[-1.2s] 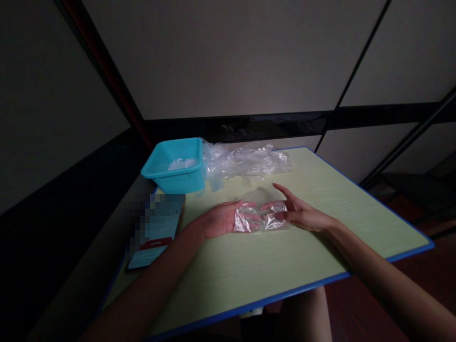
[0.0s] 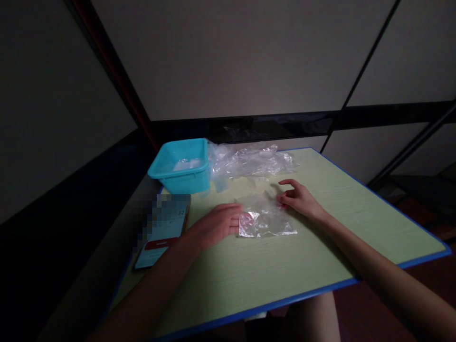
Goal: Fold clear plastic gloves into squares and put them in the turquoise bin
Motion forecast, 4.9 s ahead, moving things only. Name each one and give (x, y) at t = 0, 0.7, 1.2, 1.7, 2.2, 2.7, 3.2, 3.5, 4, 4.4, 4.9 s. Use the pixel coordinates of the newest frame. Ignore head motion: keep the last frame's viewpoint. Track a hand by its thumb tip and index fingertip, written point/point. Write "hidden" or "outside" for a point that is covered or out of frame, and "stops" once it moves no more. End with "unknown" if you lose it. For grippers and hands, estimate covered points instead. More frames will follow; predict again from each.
left hand: (243, 208)/(247, 207) (245, 207)/(243, 195) (241, 209)/(245, 192) (243, 218)/(253, 206) (235, 218)/(237, 201) (238, 218)/(243, 200) (238, 221)/(241, 204) (239, 221)/(241, 204) (248, 241)/(240, 202) (236, 217)/(237, 195) (224, 213)/(236, 194)
right hand: (277, 198)/(279, 186) (273, 196)/(274, 184) (278, 198)/(268, 186) (268, 224)/(256, 205) (250, 287)/(237, 235) (264, 278)/(255, 227) (282, 279)/(275, 228) unknown

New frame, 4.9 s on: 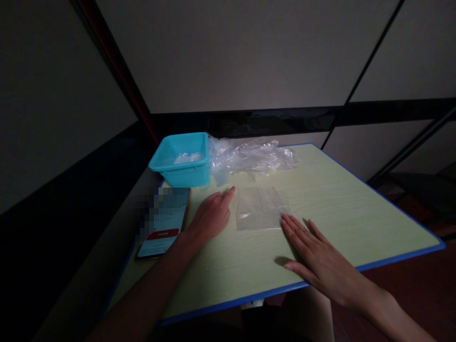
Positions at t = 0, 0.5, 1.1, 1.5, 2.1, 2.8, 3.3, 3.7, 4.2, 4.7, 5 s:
clear plastic glove: (261, 208) (262, 208) (263, 208) (263, 208) (265, 203) (276, 224) (265, 225) (268, 225) (263, 233) (263, 232) (263, 221)
left hand: (224, 207)/(236, 188) (242, 214)/(253, 199) (261, 236)/(262, 209) (259, 232)/(261, 210) (251, 222)/(259, 211) (245, 202)/(242, 210) (245, 202)/(238, 208) (246, 228)/(238, 191) (231, 204)/(235, 183) (234, 206)/(239, 199) (235, 209)/(242, 199)
right hand: (285, 265)/(281, 224) (288, 259)/(285, 218) (299, 235)/(289, 227) (296, 229)/(287, 227) (298, 218)/(289, 215) (310, 198)/(309, 205) (285, 202)/(288, 207) (287, 197)/(289, 207) (302, 227)/(301, 227) (286, 242)/(261, 197) (282, 237)/(269, 193)

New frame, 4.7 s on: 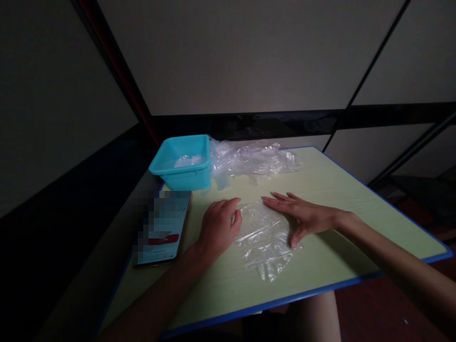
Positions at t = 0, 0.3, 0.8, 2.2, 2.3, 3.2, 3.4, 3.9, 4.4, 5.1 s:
clear plastic glove: (266, 237) (266, 226) (265, 224) (271, 221) (271, 221) (266, 223) stops
left hand: (236, 211)/(241, 203) (237, 213)/(244, 203) (236, 214)/(242, 202) (287, 227)/(270, 199) (284, 225)/(266, 198) (244, 205)/(249, 202) (246, 208)/(250, 204) (246, 208)/(251, 205) (246, 207)/(250, 205) (242, 206)/(247, 206)
right hand: (289, 248)/(264, 201) (285, 242)/(271, 196) (286, 243)/(273, 196) (283, 242)/(272, 198) (283, 243)/(271, 198) (308, 246)/(297, 240) (309, 250)/(301, 253) (312, 256)/(298, 250) (305, 245)/(291, 240) (295, 229)/(285, 226)

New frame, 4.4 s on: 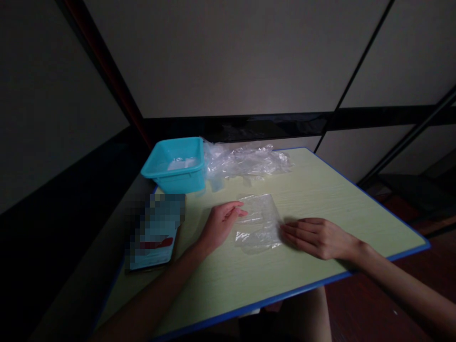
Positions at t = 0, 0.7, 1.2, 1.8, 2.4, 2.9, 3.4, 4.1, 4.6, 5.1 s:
clear plastic glove: (258, 223) (258, 223) (256, 215) (254, 207) (254, 206) (254, 207) (260, 206) (257, 205) stops
left hand: (240, 208)/(244, 206) (236, 207)/(241, 207) (230, 204)/(233, 206) (228, 206)/(228, 201) (228, 210)/(227, 200) (229, 207)/(227, 200) (269, 213)/(266, 195) (271, 215)/(252, 194) (260, 217)/(245, 196) (260, 215)/(245, 195)
right hand: (297, 243)/(284, 239) (288, 228)/(278, 226) (282, 215)/(278, 219) (274, 201)/(271, 190) (273, 198)/(269, 192) (258, 222)/(259, 195) (260, 219)/(259, 196) (261, 220)/(260, 197) (258, 222)/(260, 196) (275, 201)/(266, 193)

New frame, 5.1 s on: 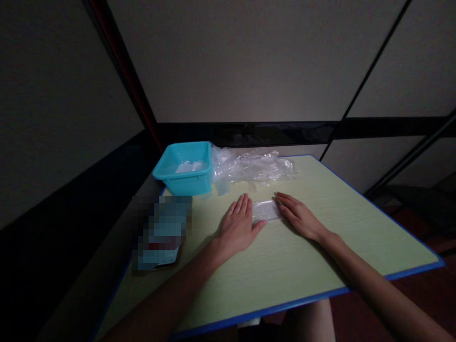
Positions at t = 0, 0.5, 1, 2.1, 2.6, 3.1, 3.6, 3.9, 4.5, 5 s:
left hand: (265, 221)/(251, 200) (261, 224)/(254, 198) (236, 209)/(237, 191) unknown
right hand: (280, 208)/(272, 200) (282, 200)/(273, 202) (288, 213)/(279, 217) (290, 237)/(276, 226) (291, 235)/(277, 222) (289, 238)/(277, 226) (290, 237)/(278, 227) (290, 236)/(278, 226) (284, 225)/(281, 227) (282, 227)/(280, 228)

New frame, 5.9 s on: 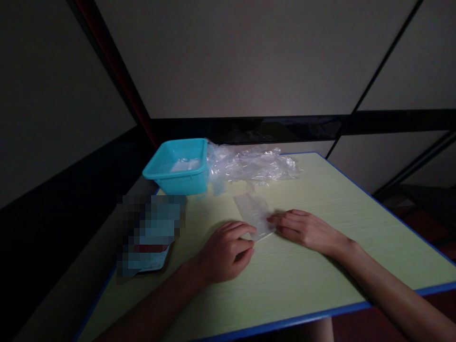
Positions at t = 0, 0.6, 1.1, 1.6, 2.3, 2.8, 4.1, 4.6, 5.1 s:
clear plastic glove: (255, 216) (259, 219) (259, 222) (261, 222) (262, 223) (261, 218) (256, 217) (258, 216) (259, 220)
left hand: (252, 248)/(256, 253) (254, 244)/(259, 233) (253, 242)/(258, 244) (247, 237)/(253, 228) (249, 233)/(245, 243) (250, 221)/(250, 226) (251, 219)/(245, 206) (249, 223)/(257, 208) (254, 235)/(258, 211)
right hand: (281, 233)/(275, 232) (281, 234)/(273, 234) (275, 244)/(266, 237) (274, 230)/(274, 233) (273, 240)/(271, 235) (268, 218)/(269, 209) (254, 245)/(253, 210) (255, 244)/(256, 205) unknown

